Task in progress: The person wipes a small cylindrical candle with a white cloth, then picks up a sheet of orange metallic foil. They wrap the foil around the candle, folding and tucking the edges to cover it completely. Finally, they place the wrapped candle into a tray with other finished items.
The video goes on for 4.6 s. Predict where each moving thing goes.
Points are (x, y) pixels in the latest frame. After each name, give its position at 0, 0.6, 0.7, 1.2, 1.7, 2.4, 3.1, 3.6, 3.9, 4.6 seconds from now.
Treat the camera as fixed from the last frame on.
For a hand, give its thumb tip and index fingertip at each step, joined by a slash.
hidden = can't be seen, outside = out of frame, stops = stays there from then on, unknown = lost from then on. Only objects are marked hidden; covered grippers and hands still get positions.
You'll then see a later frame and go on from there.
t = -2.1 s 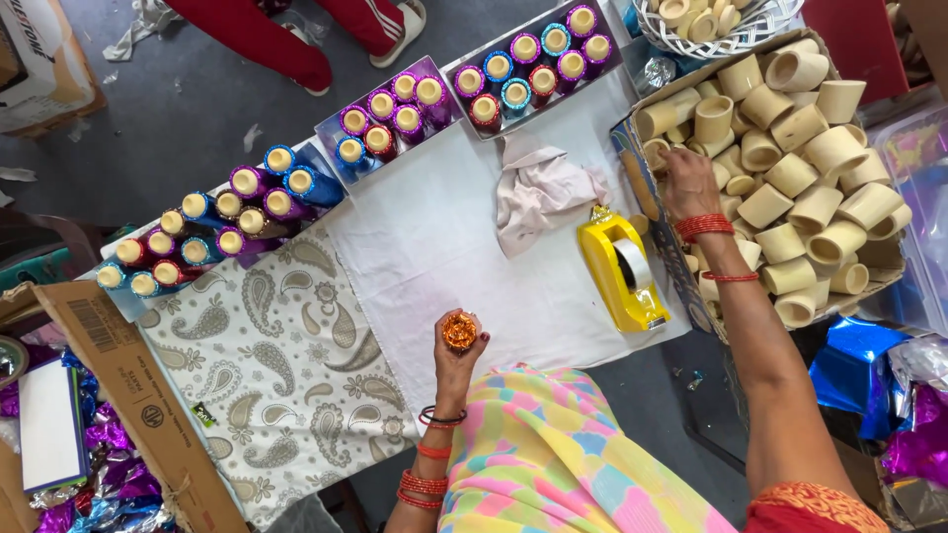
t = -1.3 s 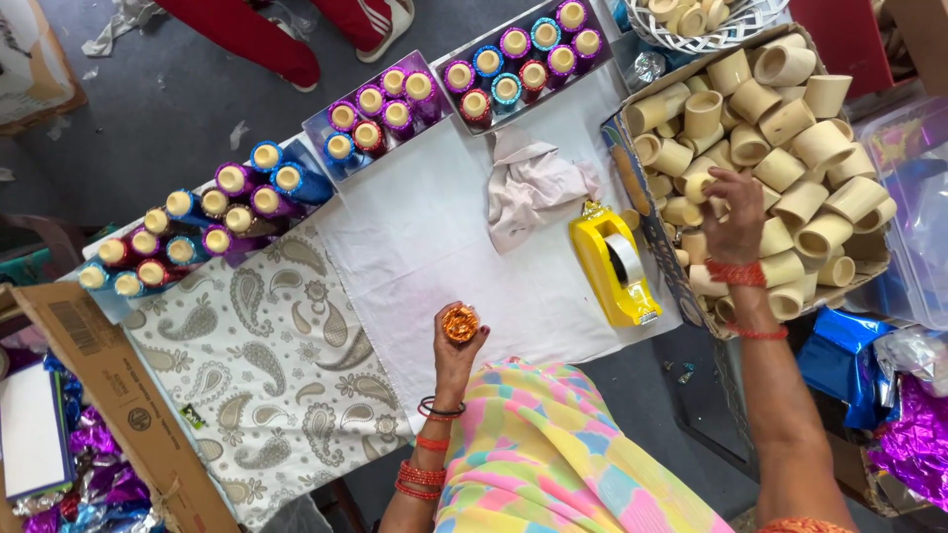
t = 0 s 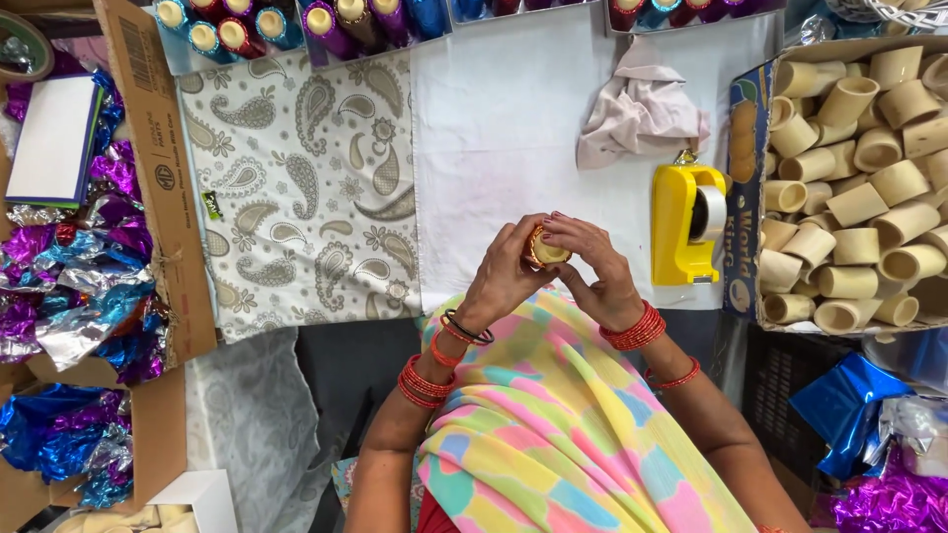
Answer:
orange foil-wrapped cylinder: (542, 249) (542, 250) (541, 251) (539, 250) (541, 251) (538, 258) (535, 252) (533, 255) (532, 249) (526, 226)
small round cream cap: (550, 247) (548, 251) (547, 252) (546, 250) (548, 252) (546, 257) (543, 252) (538, 254) (538, 247) (531, 221)
left hand: (561, 270)/(548, 215) (557, 277)/(550, 223) (557, 278)/(549, 223) (553, 274)/(546, 223) (556, 278)/(549, 227) (551, 284)/(546, 231) (551, 277)/(548, 228) (551, 276)/(546, 229) (553, 270)/(543, 223) (543, 252)/(527, 195)
right hand: (553, 267)/(549, 237) (550, 268)/(545, 242) (553, 265)/(544, 242) (575, 263)/(560, 244) (574, 265)/(554, 252) (571, 262)/(556, 252) (555, 271)/(549, 255) (557, 271)/(547, 253) (554, 265)/(543, 249) (529, 271)/(549, 215)

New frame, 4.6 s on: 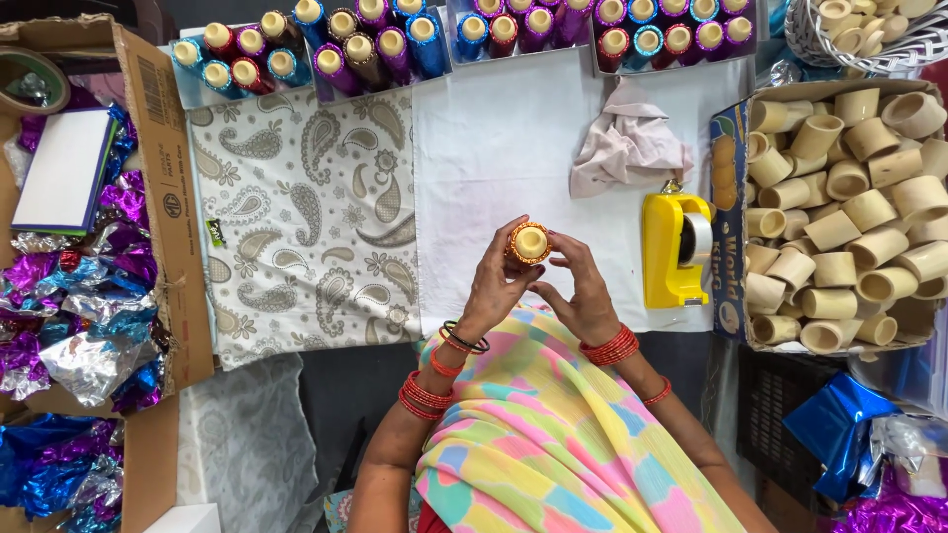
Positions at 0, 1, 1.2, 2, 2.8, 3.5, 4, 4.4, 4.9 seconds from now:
orange foil-wrapped cylinder: (526, 246) (552, 260) (552, 261) (544, 262) (498, 251) (283, 170) (180, 84) (184, 93) (193, 91)
small round cream cap: (530, 241) hidden hidden hidden (512, 262) (274, 164) (176, 79) (182, 90) (190, 88)
left hand: (541, 271)/(526, 217) (529, 288)/(546, 240) (520, 281)/(519, 226) (529, 259)/(522, 224) (502, 273)/(503, 245) (296, 168)/(265, 162) (202, 82)/(156, 77) (202, 96)/(160, 82) (209, 97)/(168, 74)
right hand: (530, 288)/(548, 234) (548, 293)/(573, 251) (550, 293)/(575, 253) (547, 298)/(554, 264) (509, 276)/(515, 235) (514, 204)/(532, 171) (521, 213)/(535, 181) stops

